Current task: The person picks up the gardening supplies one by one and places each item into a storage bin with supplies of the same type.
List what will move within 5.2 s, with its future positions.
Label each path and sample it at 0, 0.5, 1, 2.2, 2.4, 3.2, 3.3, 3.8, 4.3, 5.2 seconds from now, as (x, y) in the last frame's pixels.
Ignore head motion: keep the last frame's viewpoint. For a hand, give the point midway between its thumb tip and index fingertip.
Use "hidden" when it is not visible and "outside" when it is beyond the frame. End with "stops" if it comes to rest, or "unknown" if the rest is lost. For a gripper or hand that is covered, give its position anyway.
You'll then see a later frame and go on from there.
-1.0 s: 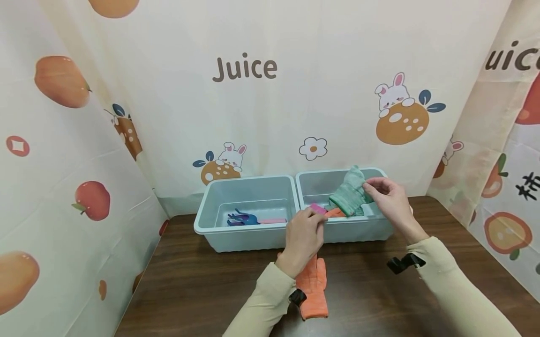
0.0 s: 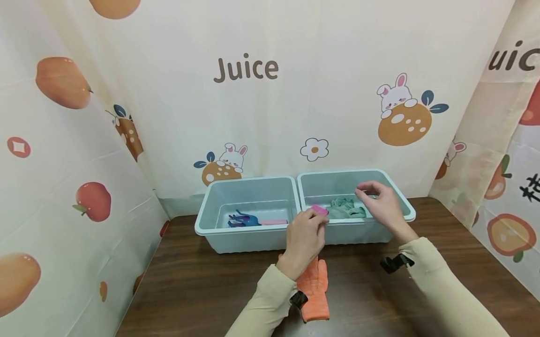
right hand: (358, 190) (360, 192) (363, 201) (352, 242) (345, 250) (332, 272) (329, 275) (318, 289) (317, 297) (324, 300)

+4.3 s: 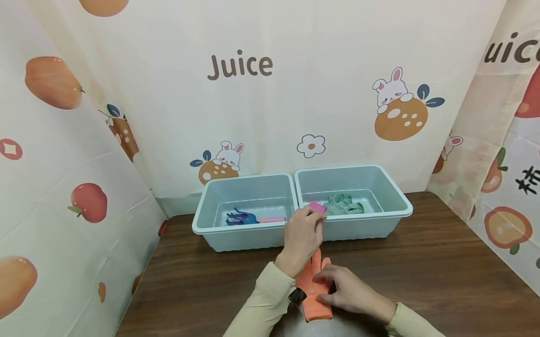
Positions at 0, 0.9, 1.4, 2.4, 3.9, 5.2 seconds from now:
orange gardening glove: (315, 286) (316, 285) (318, 282) (335, 269) (349, 220) (347, 183)
right hand: (315, 294) (322, 296) (326, 289) (347, 268) (376, 219) (364, 183)

